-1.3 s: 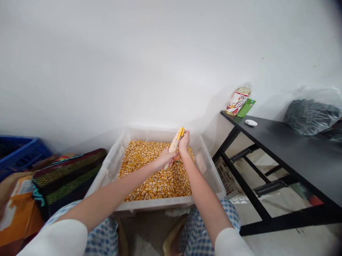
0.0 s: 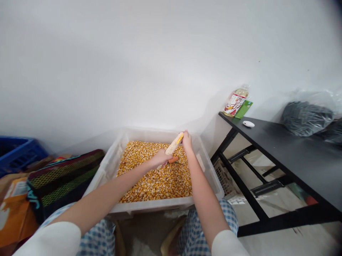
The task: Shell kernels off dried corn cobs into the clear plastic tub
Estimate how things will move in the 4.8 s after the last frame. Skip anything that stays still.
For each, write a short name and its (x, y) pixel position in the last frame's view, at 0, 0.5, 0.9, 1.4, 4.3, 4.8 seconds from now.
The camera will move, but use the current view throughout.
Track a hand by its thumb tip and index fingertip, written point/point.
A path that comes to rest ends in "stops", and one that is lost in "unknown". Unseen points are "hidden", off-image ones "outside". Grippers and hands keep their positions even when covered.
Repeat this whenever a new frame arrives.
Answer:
left hand: (174, 157)/(170, 159) (169, 155)/(168, 154) (174, 158)/(171, 159) (174, 152)/(170, 153) (220, 232)/(232, 229) outside
right hand: (185, 130)/(179, 134) (187, 131)/(182, 135) (186, 132)/(181, 135) (170, 134)/(175, 129) unknown

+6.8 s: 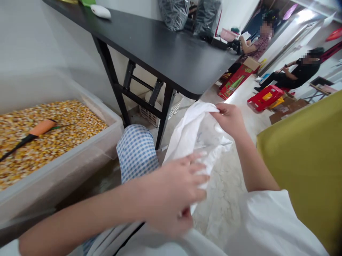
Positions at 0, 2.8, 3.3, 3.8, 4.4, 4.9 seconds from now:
white woven sack: (197, 142) (191, 158) (186, 159) (179, 168) (176, 172) (176, 172)
large yellow corn cob: hidden hidden hidden (183, 172) (183, 138) (166, 135)

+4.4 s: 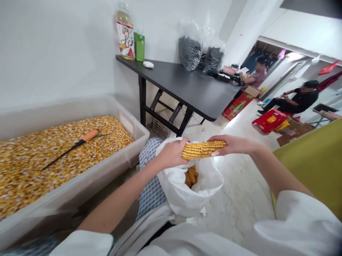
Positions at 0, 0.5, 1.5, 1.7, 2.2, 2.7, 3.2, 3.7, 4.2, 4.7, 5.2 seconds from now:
large yellow corn cob: (203, 149) (189, 146) (183, 146) (178, 150) (163, 152) (137, 151) (53, 144) (8, 138) (5, 144) (35, 143) (2, 144)
left hand: (189, 161)/(191, 144) (180, 163)/(177, 149) (176, 152)/(182, 147) (169, 150)/(180, 153) (157, 154)/(165, 157) (130, 158)/(142, 152) (53, 154)/(73, 146) (26, 156)/outside (13, 164)/outside (30, 166)/(1, 149) (12, 171)/outside
right hand: (215, 155)/(209, 148) (210, 134)/(210, 147) (215, 128)/(208, 138) (200, 130)/(203, 144) (197, 110)/(195, 126) (148, 116)/(151, 127) (44, 156)/(67, 157) outside/(23, 124) (26, 100)/(51, 108) (41, 107)/(59, 109) outside/(10, 169)

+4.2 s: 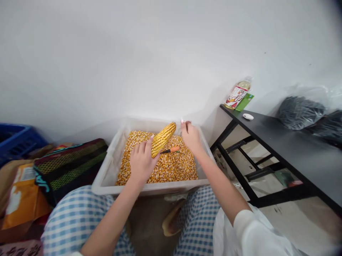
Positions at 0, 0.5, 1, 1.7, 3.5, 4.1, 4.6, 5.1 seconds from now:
large yellow corn cob: (162, 139) (168, 144) (164, 140) (159, 140) (150, 142) (144, 142) stops
left hand: (158, 151)/(152, 138) (161, 156)/(160, 142) (155, 154)/(155, 142) (158, 149)/(155, 144) (144, 144)/(150, 140) (137, 142)/(149, 138) (136, 142)/(150, 140) (138, 144)/(145, 139)
right hand: (182, 122)/(183, 127) (182, 126)/(184, 128) (156, 155)/(159, 155) (167, 136)/(165, 140) (163, 123)/(160, 131) (158, 131)/(160, 140) (178, 125)/(173, 136) (150, 141)/(150, 150)

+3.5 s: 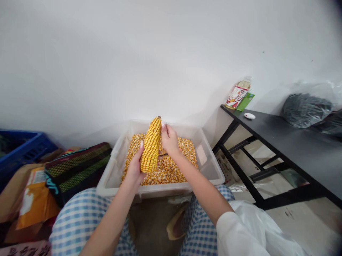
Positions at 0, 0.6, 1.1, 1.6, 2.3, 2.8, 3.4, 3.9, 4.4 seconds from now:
large yellow corn cob: (151, 144) (146, 143) (148, 143) (146, 143) (144, 143) (137, 141) stops
left hand: (145, 146)/(152, 142) (139, 145)/(150, 141) (137, 145)/(151, 142) (139, 146)/(146, 142) (139, 145)/(147, 140) (132, 145)/(148, 142) stops
right hand: (163, 125)/(161, 133) (158, 133)/(160, 142) (176, 127)/(173, 137) (150, 143)/(150, 152) (169, 126)/(168, 138) (155, 131)/(151, 144) (166, 122)/(161, 130) (157, 126)/(151, 137) (167, 120)/(167, 127)

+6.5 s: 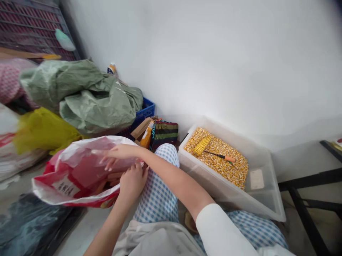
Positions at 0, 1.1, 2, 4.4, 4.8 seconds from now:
left hand: (148, 168)/(142, 165) outside outside outside outside

